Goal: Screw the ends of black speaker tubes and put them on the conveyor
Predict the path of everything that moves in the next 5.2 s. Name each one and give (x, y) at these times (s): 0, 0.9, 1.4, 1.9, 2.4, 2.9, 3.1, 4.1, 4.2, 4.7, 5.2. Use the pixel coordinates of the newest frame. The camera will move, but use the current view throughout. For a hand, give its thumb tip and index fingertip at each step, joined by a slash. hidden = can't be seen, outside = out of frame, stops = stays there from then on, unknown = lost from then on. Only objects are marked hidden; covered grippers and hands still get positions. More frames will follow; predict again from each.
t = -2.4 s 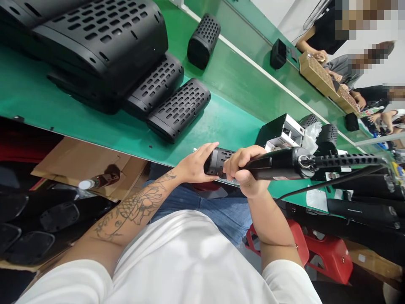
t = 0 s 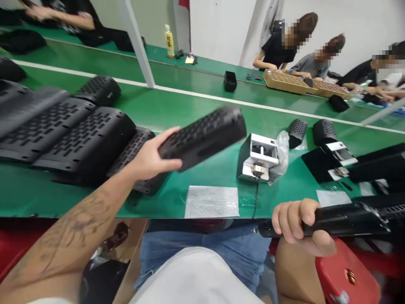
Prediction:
black electric screwdriver: (326, 221) (281, 218) (277, 219) (296, 165) (304, 206) (246, 220) (246, 226) (292, 166) (291, 166) (233, 231) (206, 224)
black perforated speaker tube: (204, 138) (211, 203) (211, 202) (213, 201) (215, 200) (211, 203) (211, 203) (215, 200) (215, 200) (211, 203) (203, 203)
left hand: (185, 162)/(180, 131) (194, 216)/(202, 189) (194, 217)/(202, 187) (196, 215)/(195, 185) (198, 216)/(193, 183) (199, 217)/(195, 185) (199, 217)/(195, 184) (198, 216)/(195, 185) (198, 215)/(195, 185) (200, 217)/(196, 184) (203, 217)/(198, 184)
right hand: (321, 239)/(305, 226) (252, 216)/(260, 214) (244, 224)/(257, 220) (283, 155)/(285, 161) (286, 201)/(284, 193) (223, 230)/(232, 216) (216, 235)/(228, 223) (281, 154)/(280, 160) (280, 156)/(279, 162) (212, 257)/(214, 226) (175, 238)/(190, 225)

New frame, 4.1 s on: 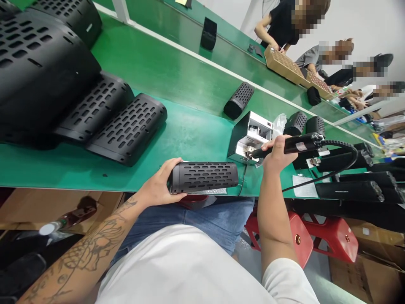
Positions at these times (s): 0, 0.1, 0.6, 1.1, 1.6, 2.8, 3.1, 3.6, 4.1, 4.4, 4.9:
black electric screwdriver: (290, 146) (290, 146) (250, 202) (208, 196) (208, 194) (308, 197) (287, 186) (281, 184) (277, 177) (299, 144) (308, 170)
black perforated speaker tube: (204, 177) (204, 176) (202, 178) (196, 176) (194, 179) (205, 170) (205, 170) (206, 169) (205, 171) (204, 173) (203, 174)
left hand: (183, 192)/(182, 159) (183, 191)/(182, 159) (186, 192)/(183, 158) (188, 193)/(186, 158) (190, 196)/(182, 161) (211, 185)/(213, 156) (212, 185)/(213, 157) (213, 185)/(215, 157) (212, 187)/(215, 158) (207, 187)/(210, 160) (185, 191)/(178, 154)
right hand: (283, 132)/(277, 140) (282, 134)/(276, 142) (224, 231)/(219, 198) (165, 212)/(182, 197) (169, 218)/(188, 199) (290, 195)/(283, 187) (263, 183)/(265, 182) (253, 192)/(258, 184) (261, 183)/(260, 176) (292, 133)/(286, 140) (293, 162)/(283, 161)

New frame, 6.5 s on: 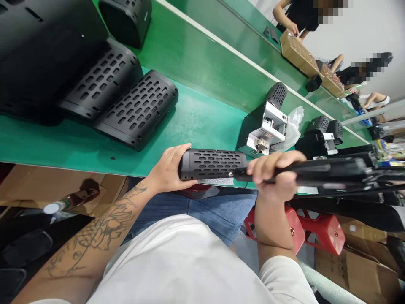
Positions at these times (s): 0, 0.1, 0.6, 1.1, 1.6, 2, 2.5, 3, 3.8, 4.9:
black electric screwdriver: (307, 172) (331, 156) (310, 141) (276, 195) (238, 177) (234, 185) (325, 134) (312, 140) (314, 174) (322, 193)
black perforated speaker tube: (213, 165) (214, 164) (215, 165) (209, 165) (197, 166) (198, 165) (217, 106) (238, 59) (239, 80) (239, 80)
black perforated speaker tube: (127, 19) (127, 19) (127, 19) (127, 19) (127, 19) (127, 19) (127, 19) (127, 19) (185, 5) (211, 166)
left hand: (194, 179)/(192, 145) (194, 179)/(192, 145) (193, 178)/(190, 144) (198, 180)/(193, 145) (200, 183)/(194, 144) (199, 181)/(194, 145) (199, 130)/(174, 110) (226, 87)/(207, 67) (185, 0)/(172, 32) (186, 181)/(199, 150)
right hand: (285, 172)/(278, 166) (318, 143)/(306, 145) (306, 127)/(297, 137) (228, 202)/(236, 182) (185, 188)/(203, 181) (177, 205)/(196, 187) (318, 122)/(309, 128) (303, 132)/(296, 137) (301, 169)/(297, 168) (298, 189)/(290, 183)

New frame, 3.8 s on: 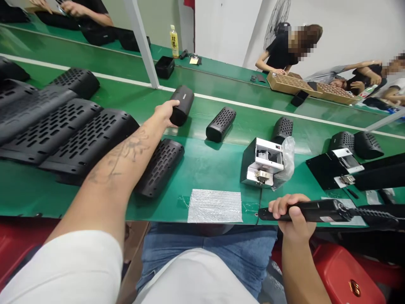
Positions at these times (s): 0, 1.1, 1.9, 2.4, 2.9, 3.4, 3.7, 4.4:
black electric screwdriver: (307, 211) (303, 238) (282, 230) (295, 169) (298, 237) (255, 230) (256, 234) (296, 170)
black perforated speaker tube: (181, 105) (214, 207) (214, 207) stops
left hand: (184, 96)/(180, 110) (195, 222)/(203, 192) (195, 220)/(200, 189) (199, 218)/(198, 188) stops
right hand: (292, 206)/(290, 204) (275, 234)/(279, 224) (250, 234)/(263, 228) (283, 160)/(286, 164) (282, 241)/(275, 222) (222, 236)/(236, 227) (219, 244)/(232, 231) (285, 159)/(287, 163)

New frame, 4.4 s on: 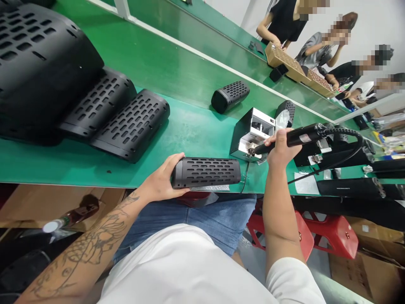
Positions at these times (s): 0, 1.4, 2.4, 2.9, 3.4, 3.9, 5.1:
black electric screwdriver: (291, 139) (215, 179) (300, 137) (317, 165) (296, 178) (290, 180) (313, 186)
black perforated speaker tube: (206, 172) (194, 173) (211, 179) (210, 173) stops
left hand: (187, 187)/(184, 154) (191, 191)/(188, 153) (207, 192)/(227, 172) (202, 187)/(207, 157) (202, 187)/(207, 157) (203, 187)/(208, 157) (189, 189)/(186, 153)
right hand: (285, 126)/(283, 133) (167, 212)/(187, 189) (290, 129)/(284, 132) (303, 158)/(295, 158) (273, 173)/(274, 171) (261, 186)/(267, 181) (298, 187)/(284, 177)

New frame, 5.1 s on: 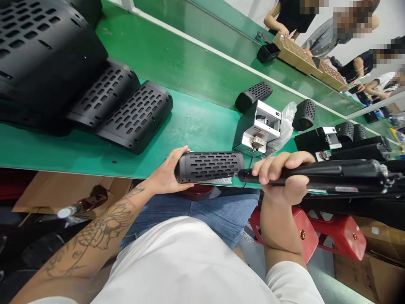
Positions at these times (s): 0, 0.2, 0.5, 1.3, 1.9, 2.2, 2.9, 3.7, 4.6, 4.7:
black electric screwdriver: (316, 176) (291, 178) (268, 177) (277, 168) (299, 134) (305, 174) (221, 178) (306, 126) (269, 162) (267, 169)
black perforated speaker tube: (210, 166) (210, 167) (210, 167) (209, 166) (209, 166) (211, 166) (201, 167) (206, 164) (204, 61) (202, 55)
left hand: (191, 181)/(188, 145) (191, 181)/(189, 146) (192, 182)/(189, 147) (191, 181)/(188, 146) (191, 181)/(188, 147) (192, 182)/(189, 148) (195, 184)/(191, 146) (190, 179)/(185, 151) (211, 75)/(188, 62) (208, 71)/(185, 56)
right hand: (300, 176)/(286, 168) (267, 186)/(262, 176) (232, 183)/(242, 178) (253, 181)/(253, 170) (290, 123)/(286, 131) (286, 176)/(273, 165) (178, 198)/(190, 180) (295, 110)/(292, 119) (284, 155)/(271, 159) (282, 164)/(268, 166)

